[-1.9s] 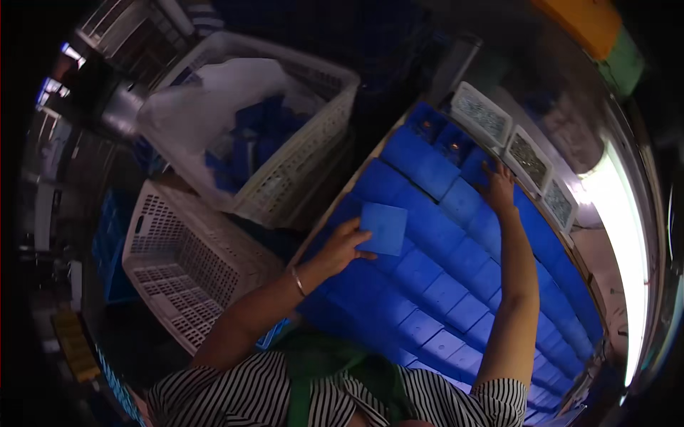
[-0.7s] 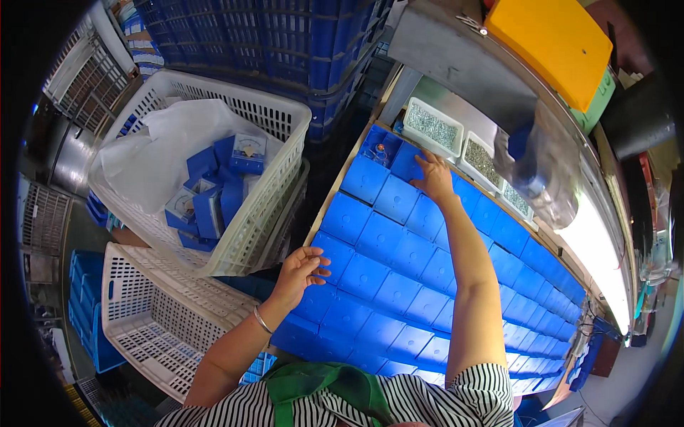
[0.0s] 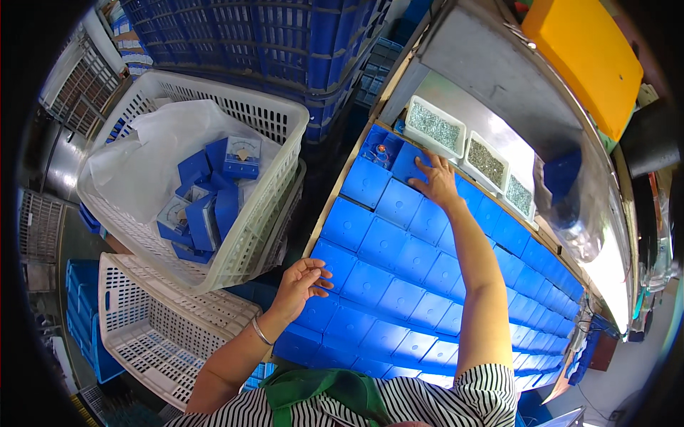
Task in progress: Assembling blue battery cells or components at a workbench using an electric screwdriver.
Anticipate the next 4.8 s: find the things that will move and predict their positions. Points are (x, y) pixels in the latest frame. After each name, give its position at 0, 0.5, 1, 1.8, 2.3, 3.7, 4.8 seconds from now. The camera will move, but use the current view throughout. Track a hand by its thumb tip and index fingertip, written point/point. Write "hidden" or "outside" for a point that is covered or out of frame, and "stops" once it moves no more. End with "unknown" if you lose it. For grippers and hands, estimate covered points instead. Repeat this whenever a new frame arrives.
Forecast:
teal plastic panel: hidden hidden hidden (655, 288) (655, 288) (655, 288) (656, 273)
left hand: (317, 270)/(322, 265) (322, 267)/(325, 261) (344, 273)/(347, 261) (489, 351)/(493, 343) (559, 360)/(567, 354) (650, 286)/(655, 286) (657, 268)/(662, 267)
right hand: (416, 187)/(417, 160) (398, 185)/(408, 159) (426, 343)/(436, 328) (502, 376)/(514, 367) (563, 362)/(579, 355) (561, 363)/(567, 355) (644, 271)/(650, 266)

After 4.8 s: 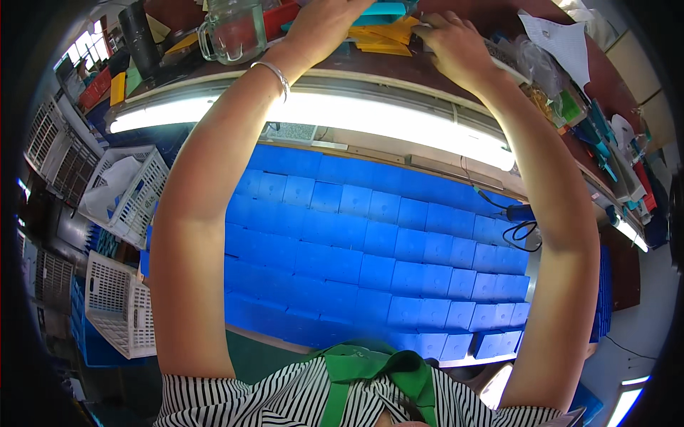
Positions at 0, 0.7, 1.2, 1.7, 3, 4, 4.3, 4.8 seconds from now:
blue square plastic cover: hidden hidden hidden hidden (423, 2) (351, 275) (277, 279) (206, 252)
teal plastic panel: (383, 10) (353, 7) outside outside (346, 3) hidden hidden hidden
left hand: (345, 9)/outside outside (345, 13)/outside (336, 11)/outside (343, 30)/outside (341, 272)/(329, 244) (266, 284)/(266, 270) (190, 243)/(199, 246)
right hand: (424, 45)/(417, 27) (404, 21)/(405, 20) (383, 24)/(390, 16) (392, 25)/(395, 16) (463, 4)/outside (366, 298)/(365, 298) (293, 286)/(285, 270) (212, 256)/(205, 229)

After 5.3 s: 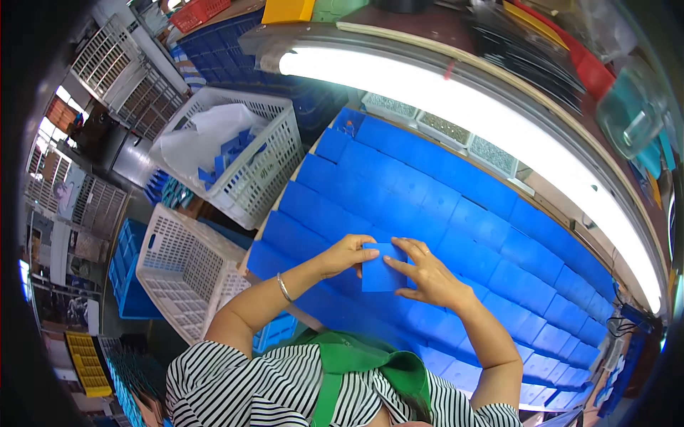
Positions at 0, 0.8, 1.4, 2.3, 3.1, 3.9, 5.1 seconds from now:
blue square plastic cover: (383, 268) (352, 122) (349, 123) (353, 122) (353, 121) (353, 121) hidden
left hand: (378, 249)/(380, 252) (338, 139)/(344, 131) (348, 129)/(349, 124) (348, 123)/(357, 111) (349, 132)/(360, 126) (303, 298)/(327, 298) (477, 136)/(473, 128)
right hand: (400, 291)/(387, 258) (368, 144)/(364, 122) (359, 142)/(357, 120) (384, 140)/(372, 120) (378, 152)/(365, 132) (373, 350)/(385, 333) (452, 398)/(455, 391)

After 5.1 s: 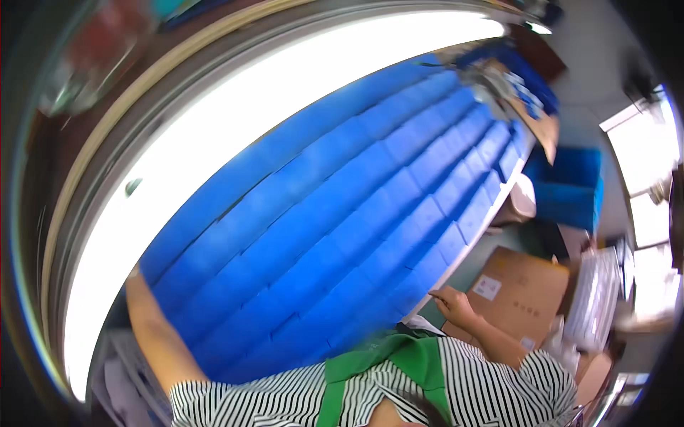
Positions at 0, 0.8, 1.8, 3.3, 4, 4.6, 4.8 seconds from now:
handful of small screws: hidden hidden (132, 267) hidden hidden (497, 223) (483, 226)
left hand: (189, 149)/(182, 148) (190, 147)/(183, 144) (136, 254)/(133, 245) (514, 184)/(517, 190) (516, 185)/(517, 190) (497, 211)/(496, 214) (490, 219)/(489, 221)
right hand: (440, 301)/(435, 294) (447, 310)/(442, 303) (481, 254)/(486, 242) (520, 139)/(524, 129) (512, 150)/(515, 137) (447, 76)/(443, 67) (457, 61)/(458, 54)

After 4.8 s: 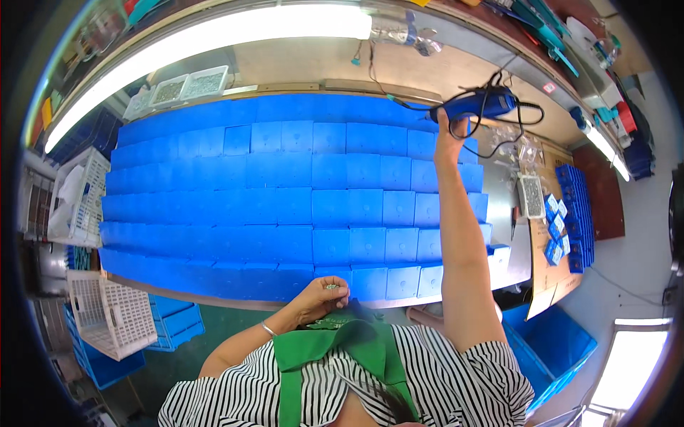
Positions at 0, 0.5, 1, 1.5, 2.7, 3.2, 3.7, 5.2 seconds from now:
blue corded electric screwdriver: (474, 105) (606, 264) (576, 344) (552, 321) (549, 301) (538, 293) (538, 289) (528, 326)
handful of small screws: (332, 288) (352, 255) (473, 260) (483, 288) (485, 278) (485, 249) (484, 253) (457, 293)
left hand: (345, 289)/(345, 290) (364, 251)/(366, 254) (485, 251)/(484, 255) (493, 278)/(490, 285) (494, 267)/(493, 276) (491, 246)/(493, 248) (493, 247)/(492, 248) (470, 281)/(465, 289)
right hand: (438, 113)/(449, 107) (574, 247)/(596, 223) (564, 324)/(589, 319) (537, 308)/(549, 301) (533, 288)/(542, 285) (516, 278)/(530, 276) (513, 273)/(520, 272) (515, 315)/(523, 306)

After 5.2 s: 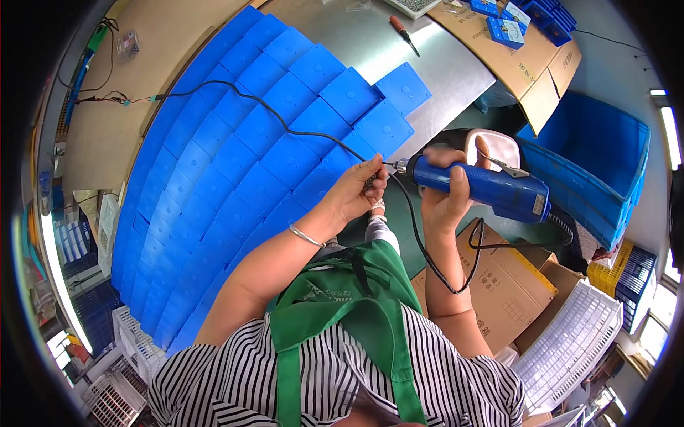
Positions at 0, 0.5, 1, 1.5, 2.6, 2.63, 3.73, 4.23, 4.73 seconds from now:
blue corded electric screwdriver: (481, 187) (465, 161) (460, 157) (459, 187) (443, 193) (443, 193) (420, 174) (390, 239) (392, 243)
handful of small screws: (370, 183) (351, 149) (355, 134) (340, 180) (348, 203) (348, 203) (322, 176) (320, 222) (318, 230)
left hand: (376, 155)/(379, 169) (363, 128)/(371, 128) (367, 117)/(375, 116) (355, 164)/(355, 168) (356, 179)/(356, 197) (356, 179)/(356, 197) (329, 161)/(335, 162) (324, 205)/(330, 211) (324, 209)/(327, 221)
right hand: (455, 172)/(477, 140) (428, 138)/(460, 119) (420, 138)/(444, 121) (421, 171)/(450, 137) (411, 186)/(432, 149) (412, 185)/(433, 149) (379, 164)/(388, 148) (350, 227)/(385, 187) (360, 234)/(391, 193)

